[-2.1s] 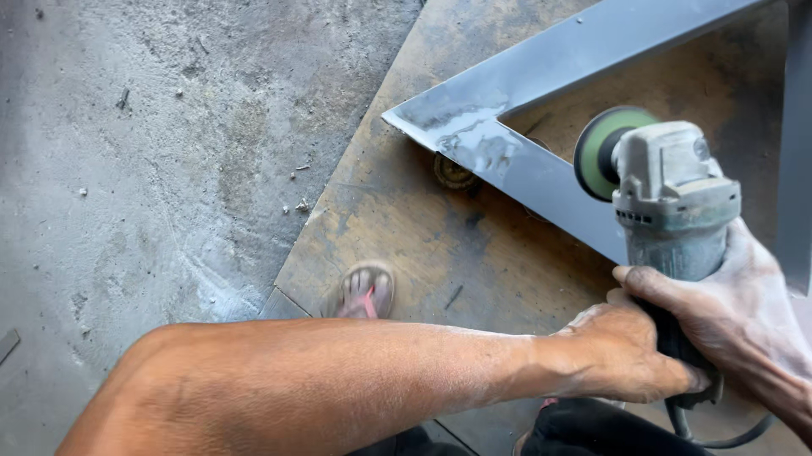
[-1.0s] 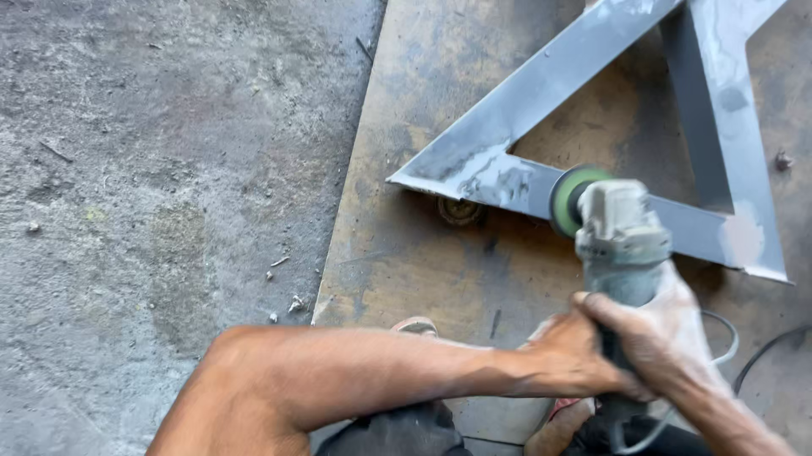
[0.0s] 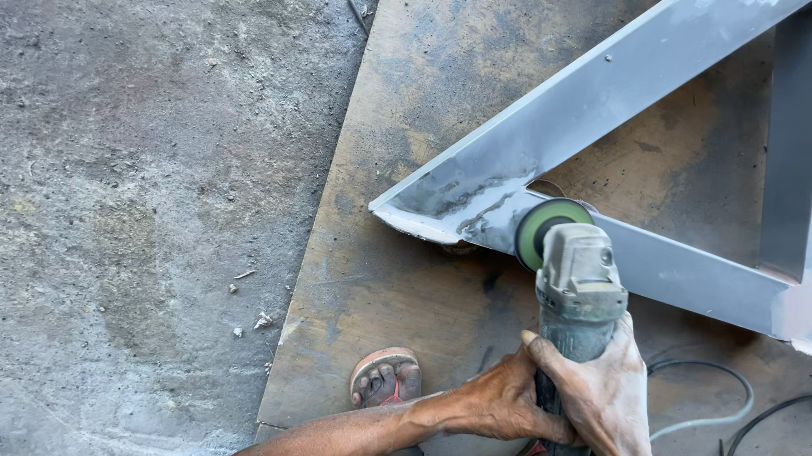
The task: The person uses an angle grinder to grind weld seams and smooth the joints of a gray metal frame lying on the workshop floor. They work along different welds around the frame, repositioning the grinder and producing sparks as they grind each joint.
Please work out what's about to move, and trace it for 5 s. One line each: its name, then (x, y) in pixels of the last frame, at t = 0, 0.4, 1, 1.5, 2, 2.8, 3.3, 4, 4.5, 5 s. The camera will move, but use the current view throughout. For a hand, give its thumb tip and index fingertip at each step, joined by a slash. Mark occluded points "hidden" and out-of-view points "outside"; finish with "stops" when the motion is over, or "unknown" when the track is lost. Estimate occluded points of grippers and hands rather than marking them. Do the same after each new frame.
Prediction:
angle grinder with green disc: (580, 314) (561, 314) (572, 312) (576, 325) (582, 321) (591, 339) (581, 331) (556, 321) (576, 320) (621, 253)
left hand: (571, 442)/(573, 380) (559, 438)/(564, 381) (565, 443)/(579, 380) (578, 453)/(591, 363) (584, 445)/(594, 370) (586, 452)/(591, 373) (586, 450)/(591, 373) (567, 449)/(571, 367) (575, 451)/(580, 385) (617, 392)/(609, 299)
right hand: (534, 337)/(591, 306) (516, 336)/(576, 313) (522, 331)/(587, 313) (526, 342)/(582, 316) (529, 345)/(587, 315) (539, 359)/(593, 319) (526, 350)/(577, 313) (502, 359)/(553, 309) (526, 342)/(591, 323) (566, 283)/(623, 259)

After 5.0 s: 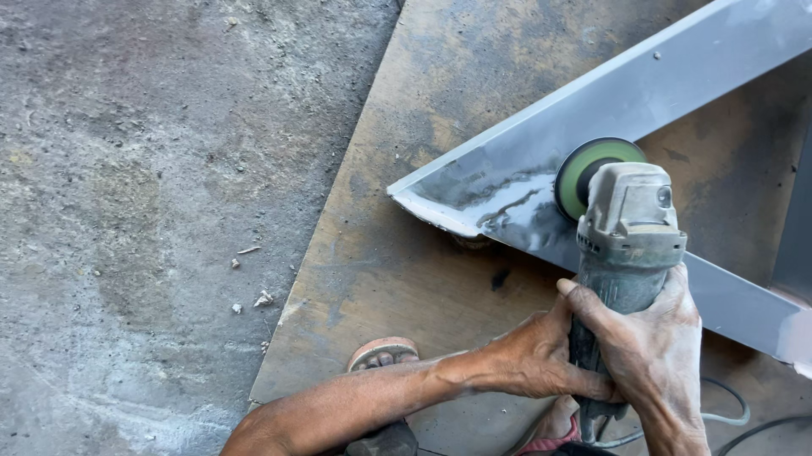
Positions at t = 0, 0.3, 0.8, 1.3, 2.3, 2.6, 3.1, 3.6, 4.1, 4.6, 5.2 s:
angle grinder with green disc: (628, 260) (556, 276) (593, 259) (559, 218) (584, 215) (582, 228) (632, 250) (611, 241) (693, 243) (595, 286) (569, 311)
left hand: (610, 396)/(609, 304) (590, 408)/(596, 342) (640, 387)/(631, 330) (651, 323)/(622, 265) (684, 329)/(649, 259) (673, 348)/(640, 274) (697, 374)/(667, 287) (667, 369)/(648, 305) (675, 385)/(648, 285) (612, 414)/(595, 338) (581, 440)/(558, 347)
right hand: (571, 285)/(629, 266) (529, 338)/(522, 300) (564, 321)/(560, 272) (544, 271)/(574, 189) (565, 273)/(594, 182) (563, 281)/(597, 193) (596, 304)/(629, 229) (578, 285)/(632, 236) (632, 271)/(711, 251) (551, 326)/(602, 290) (531, 344)/(586, 313)

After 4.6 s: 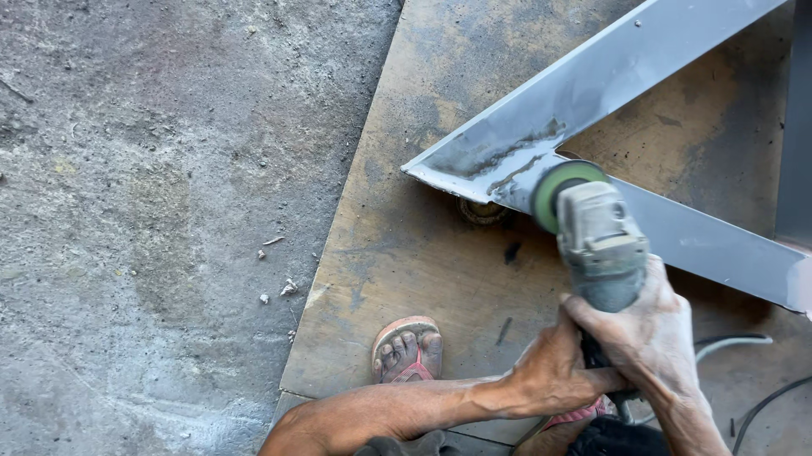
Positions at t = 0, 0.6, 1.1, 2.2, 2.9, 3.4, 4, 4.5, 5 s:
angle grinder with green disc: (605, 262) (582, 289) (569, 277) (528, 270) (611, 212) (635, 145) (719, 198) (777, 184) (580, 183)
left hand: (635, 385)/(611, 315) (606, 413)/(575, 328) (599, 396)/(580, 330) (539, 381)/(513, 292) (710, 379)/(719, 320) (771, 252)/(811, 214) outside (775, 418)/(734, 269) (730, 284)/(628, 248)
right hand: (566, 305)/(612, 267) (548, 324)/(599, 291) (540, 314)/(581, 275) (497, 302)/(519, 264) (603, 277)/(649, 208) (649, 185)/(645, 135) (696, 284)/(687, 239) (722, 266)/(718, 248) (597, 196)/(547, 205)

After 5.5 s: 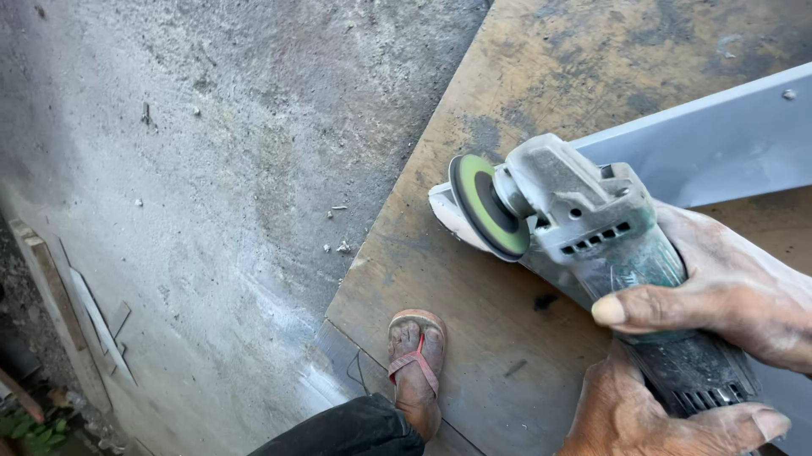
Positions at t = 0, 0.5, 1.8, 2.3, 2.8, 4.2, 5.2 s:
angle grinder with green disc: (628, 260) (654, 235) (699, 185) (699, 187) (757, 204) (745, 263) outside
left hand: (758, 400)/(731, 346) outside/(749, 281) outside outside outside outside outside
right hand: (604, 313)/(594, 233) (647, 279)/(643, 280) (703, 213)/(681, 196) (701, 213)/(677, 199) (773, 240)/(725, 192) (692, 326)/(803, 214) (789, 275)/outside

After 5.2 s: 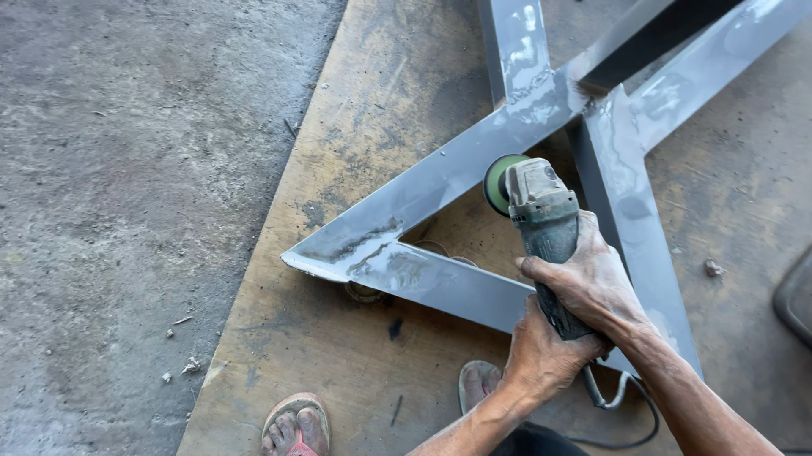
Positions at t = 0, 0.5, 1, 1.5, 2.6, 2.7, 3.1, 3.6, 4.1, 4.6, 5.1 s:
angle grinder with green disc: (549, 228) (546, 186) (526, 244) (595, 278) (760, 276) (807, 276) (756, 212) (615, 223) (643, 186) (624, 182) (628, 235)
left hand: (608, 345)/(584, 311) (612, 298)/(574, 253) (602, 351)/(559, 303) (625, 408)/(576, 355) (769, 422)/(726, 368) (810, 434)/(750, 368) (802, 371)/(761, 366) (657, 339)/(642, 315) (673, 311)/(651, 290) (672, 303)/(656, 280) (688, 341)/(636, 291)
right hand: (525, 263)/(563, 218) (523, 222)/(562, 184) (509, 279)/(549, 243) (562, 309)/(604, 290) (710, 309)/(774, 290) (729, 301)/(710, 331) (708, 251)/(747, 238) (592, 256)/(630, 229) (612, 220)/(661, 194) (598, 218)/(637, 185) (602, 266)/(645, 224)

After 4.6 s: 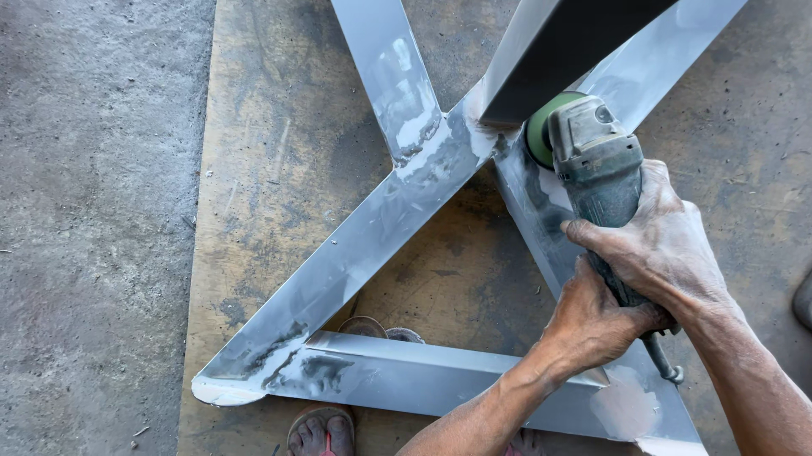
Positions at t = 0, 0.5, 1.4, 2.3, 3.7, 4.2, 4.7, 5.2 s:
angle grinder with green disc: (601, 180) (617, 237) (635, 256) (655, 336) (687, 285) (667, 316) (676, 300) (654, 302)
left hand: (669, 322)/(653, 287) (693, 361)/(635, 297) (728, 377)/(672, 322) outside/(657, 380) (749, 437)/(674, 352) outside/(662, 370) (745, 452)/(665, 366) (723, 441)/(654, 364)
right hand: (573, 230)/(619, 177) (588, 280)/(636, 218) (609, 299)/(654, 227) (627, 383)/(683, 324) (637, 321)/(697, 274) (629, 361)/(691, 310) (631, 343)/(696, 301) (611, 346)/(657, 305)

